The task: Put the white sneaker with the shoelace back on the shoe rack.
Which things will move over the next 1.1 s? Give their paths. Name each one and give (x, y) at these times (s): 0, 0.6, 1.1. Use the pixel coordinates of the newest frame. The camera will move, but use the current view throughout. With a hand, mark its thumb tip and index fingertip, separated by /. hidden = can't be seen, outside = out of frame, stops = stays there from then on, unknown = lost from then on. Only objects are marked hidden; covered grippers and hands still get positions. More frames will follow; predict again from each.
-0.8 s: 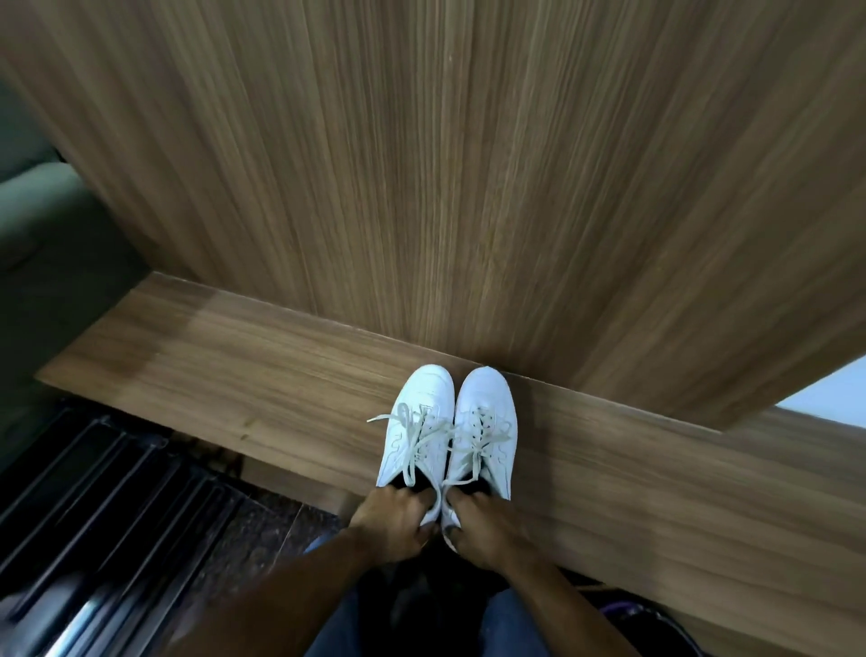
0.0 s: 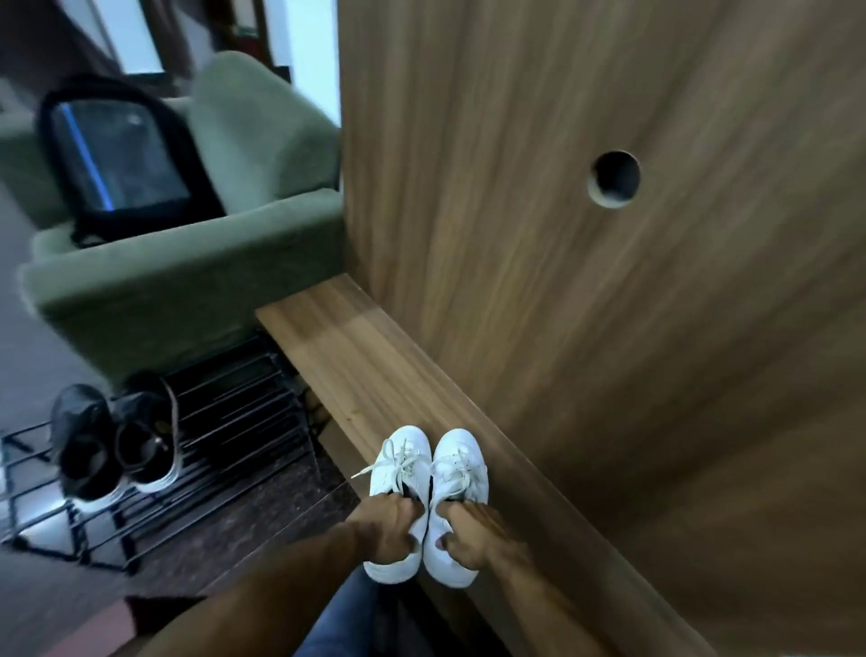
white lace-up sneaker: (398, 499) (243, 403) (202, 373)
white lace-up sneaker: (457, 501) (294, 378) (242, 349)
left hand: (416, 537)/(412, 514) (273, 417)/(267, 415) (236, 387)/(232, 387)
right hand: (438, 532)/(442, 510) (298, 402)/(299, 398) (255, 371)/(253, 371)

